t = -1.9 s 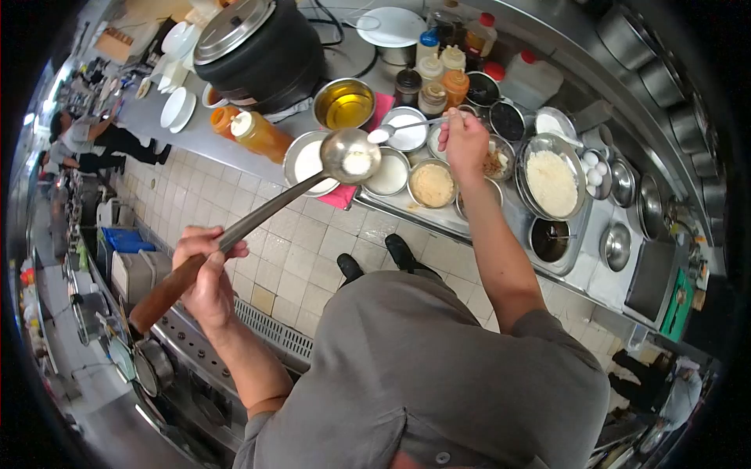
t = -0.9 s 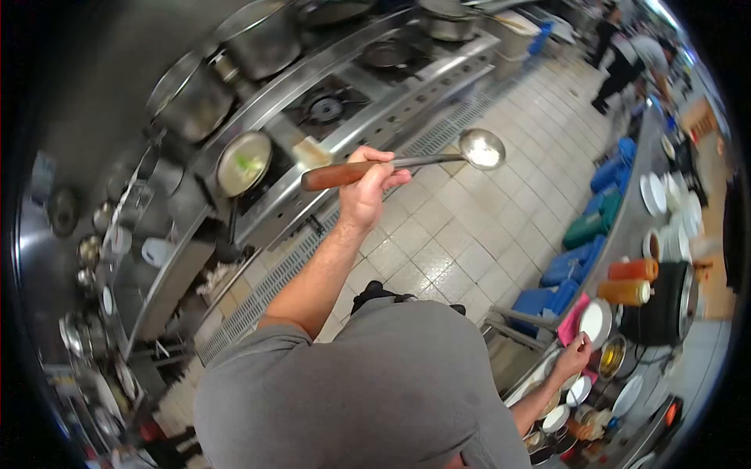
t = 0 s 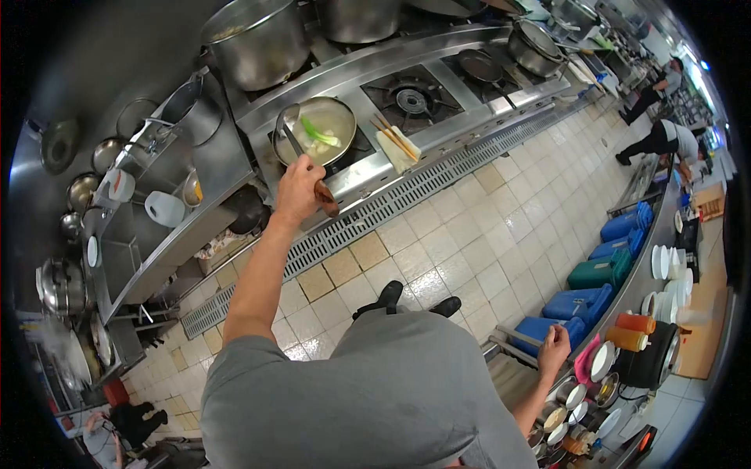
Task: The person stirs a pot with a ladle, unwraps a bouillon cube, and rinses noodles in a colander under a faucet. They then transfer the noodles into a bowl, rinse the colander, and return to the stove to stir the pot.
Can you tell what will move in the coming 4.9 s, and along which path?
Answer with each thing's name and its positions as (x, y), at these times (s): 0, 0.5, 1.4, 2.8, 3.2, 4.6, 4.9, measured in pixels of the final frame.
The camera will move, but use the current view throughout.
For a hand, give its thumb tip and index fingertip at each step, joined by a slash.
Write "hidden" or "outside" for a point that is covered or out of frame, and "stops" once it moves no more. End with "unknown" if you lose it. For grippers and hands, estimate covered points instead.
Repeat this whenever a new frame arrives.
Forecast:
long steel ladle with wooden handle: (299, 151) (314, 167) (316, 185) (325, 184) hidden (323, 180) (323, 180)
left hand: (319, 188)/(319, 175) (332, 172)/(323, 162) (334, 201)/(330, 206) (339, 206)/(325, 202) (438, 271)/(436, 270) (513, 333)/(512, 325) (557, 358)/(563, 356)
right hand: (553, 325)/(552, 325) (519, 357)/(520, 357) (492, 359)/(495, 356) (493, 357)/(495, 357) (593, 467)/(613, 458) unknown

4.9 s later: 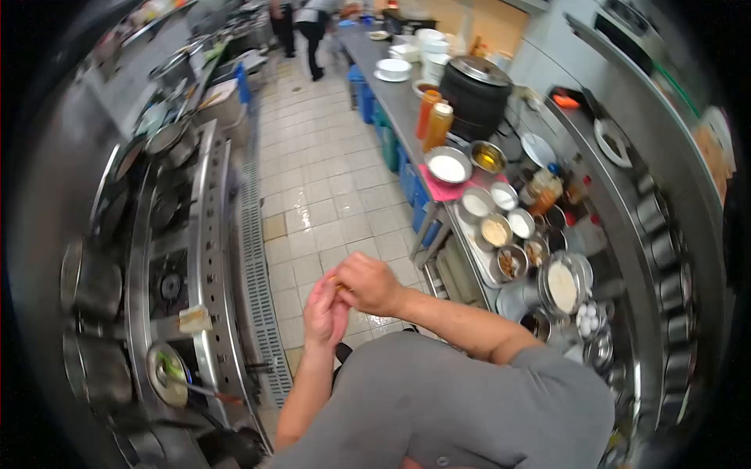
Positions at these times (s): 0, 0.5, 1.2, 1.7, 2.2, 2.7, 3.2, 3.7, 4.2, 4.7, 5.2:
gold foil-wrapped bouillon cube: (337, 285) (286, 311) (311, 346) (287, 421) (257, 465) (213, 453) (192, 456) stops
left hand: (327, 278)/(339, 264) (284, 311)/(277, 294) (311, 346)/(298, 338) (299, 421)/(286, 420) (262, 467)/(250, 468) (215, 452)/(208, 454) (193, 460)/(192, 463) (193, 459)/(189, 462) (191, 466)/(189, 465) (196, 458)/(188, 454) (188, 464)/(188, 462)
right hand: (339, 289)/(338, 279) (292, 316)/(289, 308) (314, 331)/(315, 326) (290, 414)/(289, 413) (253, 455)/(252, 455) (208, 445)/(206, 446) (193, 449)/(190, 450) (187, 450)/(183, 449) (185, 451)/(182, 451) (184, 453)/(185, 455) (184, 451)/(178, 450)

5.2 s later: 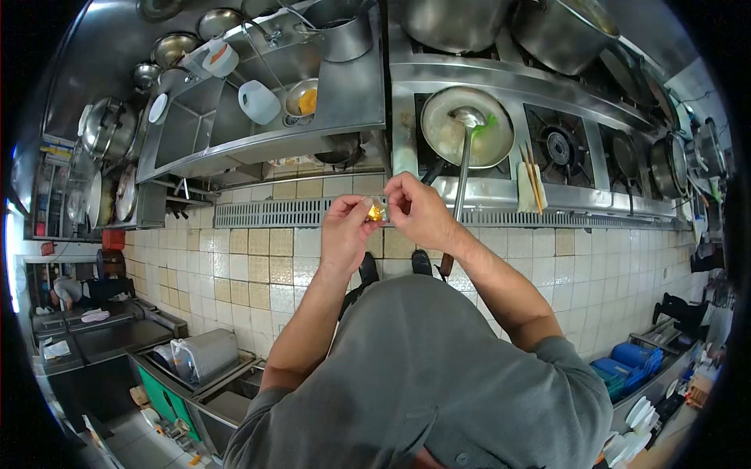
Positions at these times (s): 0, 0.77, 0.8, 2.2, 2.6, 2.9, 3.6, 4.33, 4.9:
gold foil-wrapped bouillon cube: (377, 212) (380, 211) (381, 213) (374, 262) hidden hidden hidden hidden hidden
left hand: (364, 198)/(366, 196) (368, 210)/(368, 194) (368, 211)/(368, 194) (364, 253)/(374, 246) (434, 388)/(442, 392) outside (438, 418)/(448, 409) (209, 312)/(210, 314) (237, 267)/(237, 259)
right hand: (393, 205)/(393, 190) (388, 194)/(386, 181) (387, 195)/(385, 183) (382, 280)/(384, 264) (430, 401)/(444, 385) outside unknown

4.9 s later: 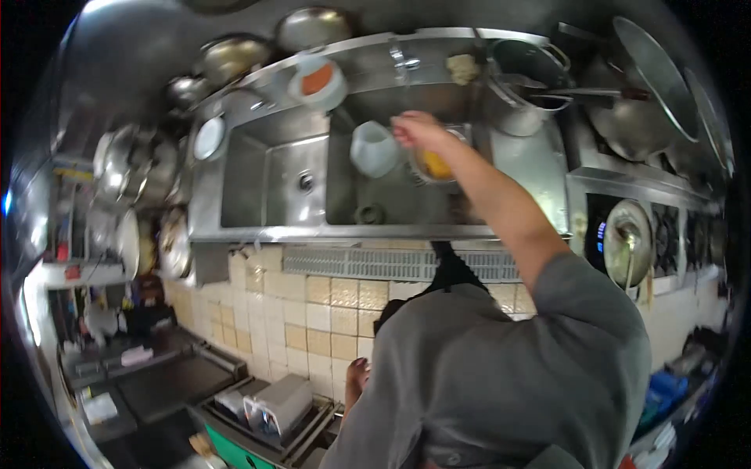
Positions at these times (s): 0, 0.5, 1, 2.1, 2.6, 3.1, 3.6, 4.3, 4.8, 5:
bunch of yellow noodles: (435, 164) (435, 164) (437, 157) (433, 146) (439, 164) (440, 157) (425, 141) (425, 137) (435, 163) (439, 171)
curved chrome faucet spout: (398, 55) (417, 44) (411, 42) stops
left hand: (369, 362)/(365, 351) (339, 333)/(337, 331) (348, 360)/(348, 360) (351, 366)/(350, 366) (352, 370)/(351, 370) (352, 368)/(354, 367) (336, 341)/(337, 338) (341, 336)/(341, 334) (364, 374)/(365, 373) (368, 385)/(369, 382)
right hand: (392, 116)/(397, 123) (430, 43)/(422, 51) (437, 152)/(443, 147) (439, 126)/(441, 125) (441, 146)/(444, 140) (443, 140)/(441, 136) (430, 104)/(429, 103) (429, 95)/(425, 91) (431, 129)/(431, 131) (435, 162)/(438, 161)

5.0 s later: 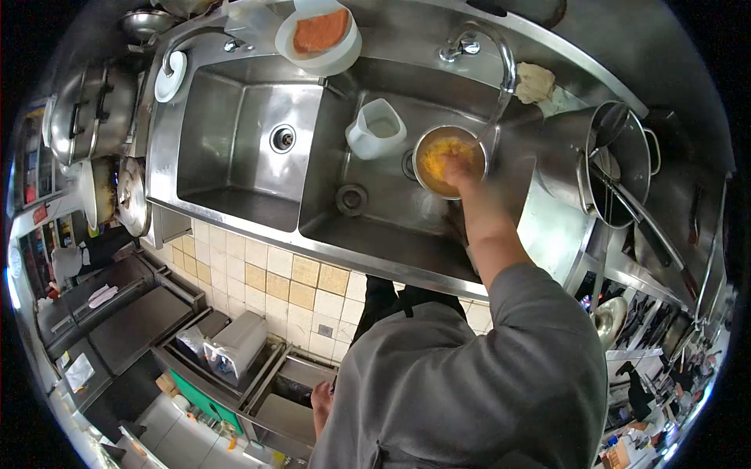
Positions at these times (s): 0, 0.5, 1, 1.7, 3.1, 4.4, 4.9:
round steel colander: (449, 162) (449, 162) (449, 162) (449, 162) (449, 162) (477, 169) (469, 139)
bunch of yellow noodles: (444, 158) (448, 166) (438, 177) (447, 167) (447, 167) (465, 177) (460, 151)
curved chrome faucet spout: (501, 45) (501, 45) (501, 45) (501, 45) (506, 63) (510, 73) (510, 73)
left hand: (326, 380)/(327, 375) (305, 348)/(310, 343) (251, 257)/(252, 250) (261, 300)/(260, 292) (505, 99)/(506, 102) (432, 188)/(431, 171) (434, 178)/(436, 153)
right hand: (444, 155)/(448, 153) (466, 153)/(465, 152) (511, 155)/(509, 147) (460, 122)/(459, 121) (490, 138)/(486, 133) (473, 245)/(479, 232) (472, 352)/(477, 346)

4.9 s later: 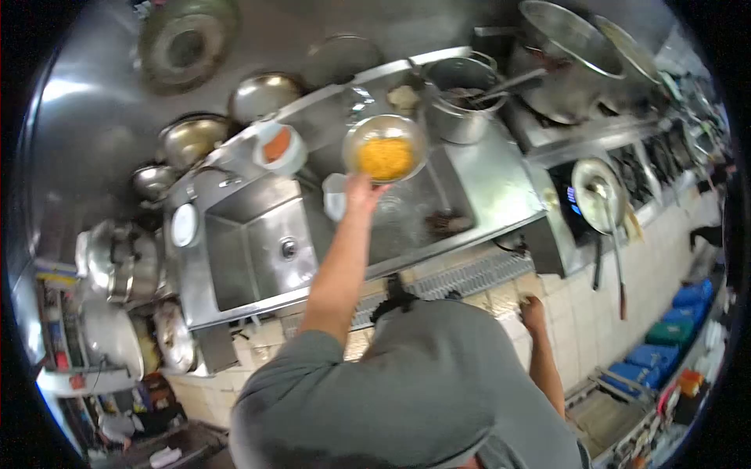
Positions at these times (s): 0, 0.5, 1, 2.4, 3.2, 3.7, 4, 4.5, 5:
round steel colander: (385, 149) (374, 132) (399, 145) (394, 156) (414, 145) (374, 136) (367, 176) (353, 158) (351, 119)
bunch of yellow noodles: (384, 157) (377, 143) (390, 148) (387, 158) (405, 158) (381, 143) (365, 183) (352, 165) (347, 128)
left hand: (371, 169)/(367, 161) (364, 152)/(363, 143) (376, 162)/(371, 152) (366, 174)/(362, 164) (383, 156)/(382, 145) (360, 157)/(350, 147) (357, 201)/(348, 191) (332, 190)/(322, 174) (324, 153)/(316, 135)
right hand: (521, 300)/(523, 294) (521, 376)/(519, 376) (531, 341)/(532, 338) (523, 348)/(523, 348) (519, 352)/(518, 351) (519, 354)/(517, 353) (515, 356)/(512, 356) (523, 330)/(521, 329) (517, 346)/(516, 345)

